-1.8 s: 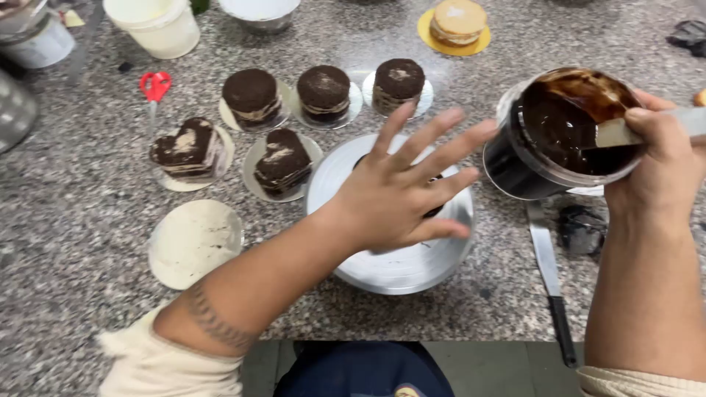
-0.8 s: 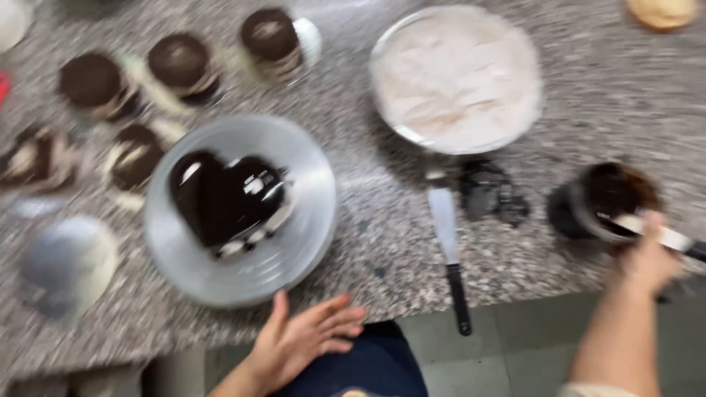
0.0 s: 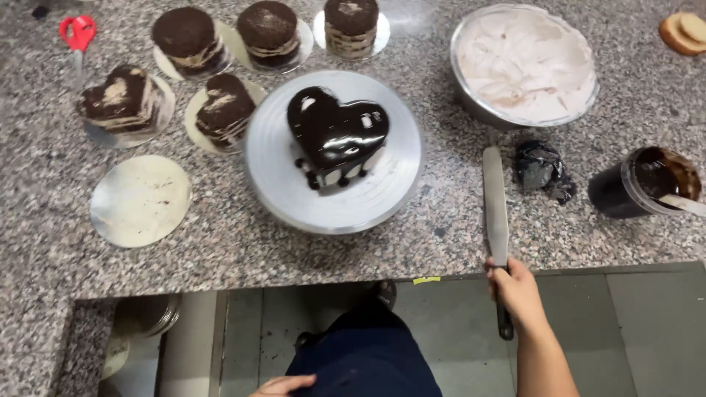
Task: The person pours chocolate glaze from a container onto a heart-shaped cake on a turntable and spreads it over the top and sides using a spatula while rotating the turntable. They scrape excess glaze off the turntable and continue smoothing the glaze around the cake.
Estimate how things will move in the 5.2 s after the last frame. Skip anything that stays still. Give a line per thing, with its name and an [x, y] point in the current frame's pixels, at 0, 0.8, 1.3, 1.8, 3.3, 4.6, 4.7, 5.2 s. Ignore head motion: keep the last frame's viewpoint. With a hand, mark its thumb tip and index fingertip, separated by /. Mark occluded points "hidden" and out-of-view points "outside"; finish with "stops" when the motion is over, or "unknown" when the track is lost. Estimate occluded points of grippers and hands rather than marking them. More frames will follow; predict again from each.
long black-handled palette knife: [499, 240] [311, 381] [418, 248] [380, 178] [380, 201] [338, 181] [337, 181] [318, 160]
left hand: [301, 394]/[311, 376] [324, 361]/[337, 338] [275, 236]/[299, 232] [301, 232]/[320, 237] [287, 214]/[308, 220] [282, 218]/[308, 220] [283, 221]/[310, 223] [284, 212]/[307, 211]
right hand: [492, 268]/[491, 266] [375, 363]/[351, 352] [527, 301]/[515, 248] [487, 276]/[477, 234] [482, 311]/[471, 263] [456, 300]/[449, 247] [456, 300]/[450, 247] [444, 281]/[442, 232]

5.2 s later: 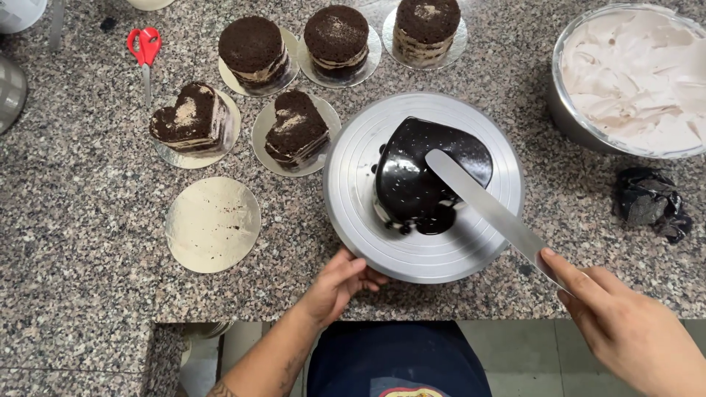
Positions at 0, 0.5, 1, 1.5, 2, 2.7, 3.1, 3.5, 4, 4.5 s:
long black-handled palette knife: [521, 237] [526, 251] [513, 256] [516, 251] [512, 245] [508, 233] [503, 237] stops
left hand: [363, 263]/[378, 253] [367, 269]/[385, 266] [371, 272]/[392, 274] [368, 267]/[386, 263] [368, 268]/[385, 259] [370, 271]/[386, 263] [372, 273]/[389, 270] [371, 274]/[392, 272] [370, 268]/[390, 266] [376, 273]/[396, 278]
right hand: [564, 305]/[545, 252] [576, 320]/[552, 264] [564, 328]/[539, 270] [568, 325]/[544, 265] [559, 315]/[538, 260] [553, 305]/[534, 250] [550, 306]/[529, 250] [548, 303]/[528, 249] stops

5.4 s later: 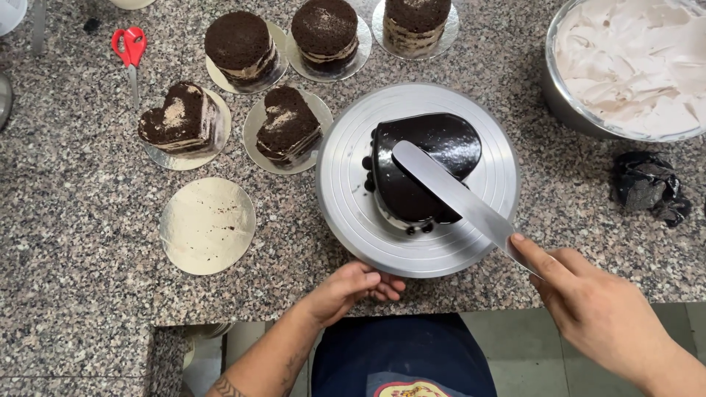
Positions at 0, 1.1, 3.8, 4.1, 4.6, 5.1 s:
long black-handled palette knife: [490, 224] [484, 229] outside outside [528, 254] [440, 309]
round metal cake turntable: [417, 180] [415, 179] [404, 169] stops
glazed heart-shaped cake: [424, 167] [420, 165] [404, 154] stops
crumpled dark cloth: [649, 185] [649, 185] [649, 185] [649, 185] [649, 185] [691, 224]
left hand: [373, 270]/[393, 269] [374, 262]/[386, 258] [366, 264]/[379, 270] [484, 315]/[484, 307] [479, 312]/[459, 316] [451, 317]/[442, 316]
right hand: [539, 288]/[514, 233] [532, 294]/[505, 235] outside [683, 350]/[673, 343] [607, 227]/[612, 197] outside

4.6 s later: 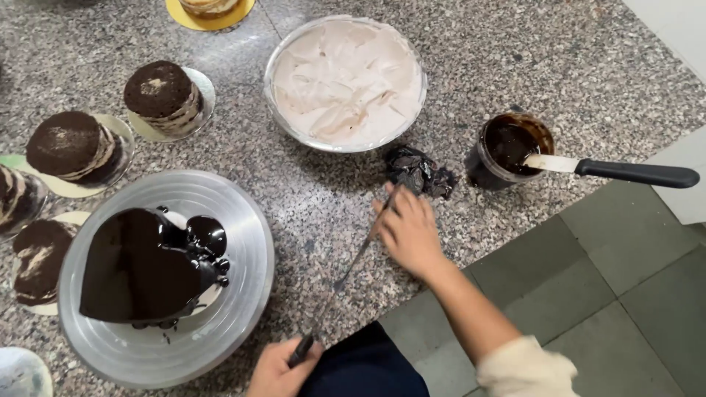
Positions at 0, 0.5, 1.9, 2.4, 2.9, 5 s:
long black-handled palette knife: [345, 276] [298, 362] [362, 277] [313, 301] [279, 317] hidden
round metal cake turntable: [168, 279] [168, 279] [168, 279] [168, 279] [168, 279] [148, 264]
glazed heart-shaped cake: [147, 268] [147, 268] [147, 268] [147, 268] [147, 268] [137, 255]
crumpled dark cloth: [418, 172] [460, 187] [473, 194] [369, 258] [376, 228] [382, 237]
left hand: [318, 353]/[304, 366] [309, 365]/[303, 367] [304, 372]/[299, 374] [277, 368]/[275, 366] outside/[214, 393] [142, 347]/[155, 329]
right hand: [383, 229]/[377, 203] [469, 210]/[461, 184] [460, 199]/[456, 190] [379, 268]/[356, 256] [379, 232]/[371, 212] unknown

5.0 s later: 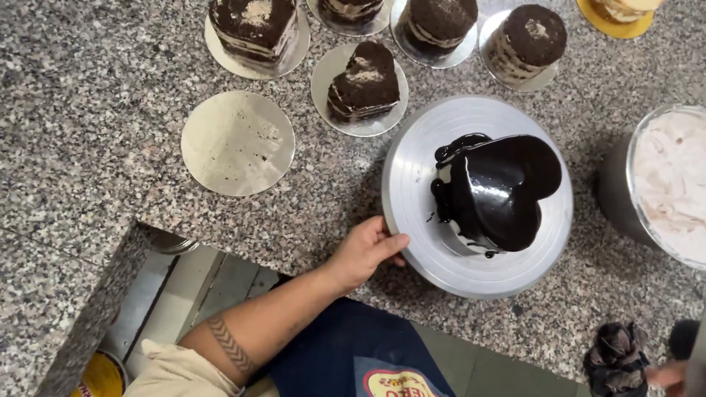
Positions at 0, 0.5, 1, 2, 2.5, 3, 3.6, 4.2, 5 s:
long black-handled palette knife: hidden hidden [544, 221] [516, 196] [513, 165] [573, 157] [514, 165] [525, 202] [525, 196]
left hand: [403, 237]/[410, 231] [422, 256]/[431, 250] [420, 264]/[431, 257] [422, 271]/[435, 261] [424, 275]/[437, 266] [424, 275]/[437, 266] [424, 273]/[438, 264] [419, 268]/[433, 260] [419, 265]/[430, 259]

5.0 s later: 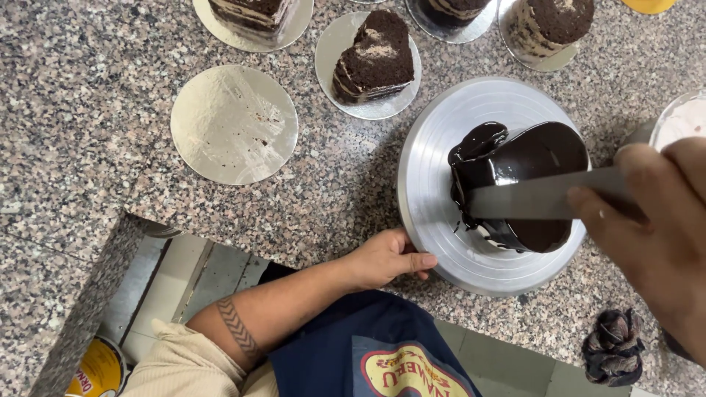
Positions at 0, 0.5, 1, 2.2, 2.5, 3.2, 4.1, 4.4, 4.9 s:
long black-handled palette knife: [568, 196] [572, 227] [562, 229] [560, 205] [568, 205] [576, 230] [560, 215] [562, 214] [573, 222]
left hand: [431, 258]/[442, 251] [417, 236]/[426, 229] [412, 232]/[419, 229] [408, 236]/[415, 230] [405, 235]/[411, 227] [404, 227]/[411, 221] stops
right hand: [603, 237]/[586, 186] [632, 265]/[582, 205] [626, 270]/[573, 206] [604, 245]/[583, 199] [613, 238]/[593, 190] [631, 271]/[603, 206] [650, 249]/[587, 206] [641, 254]/[592, 205] [641, 260]/[598, 201]

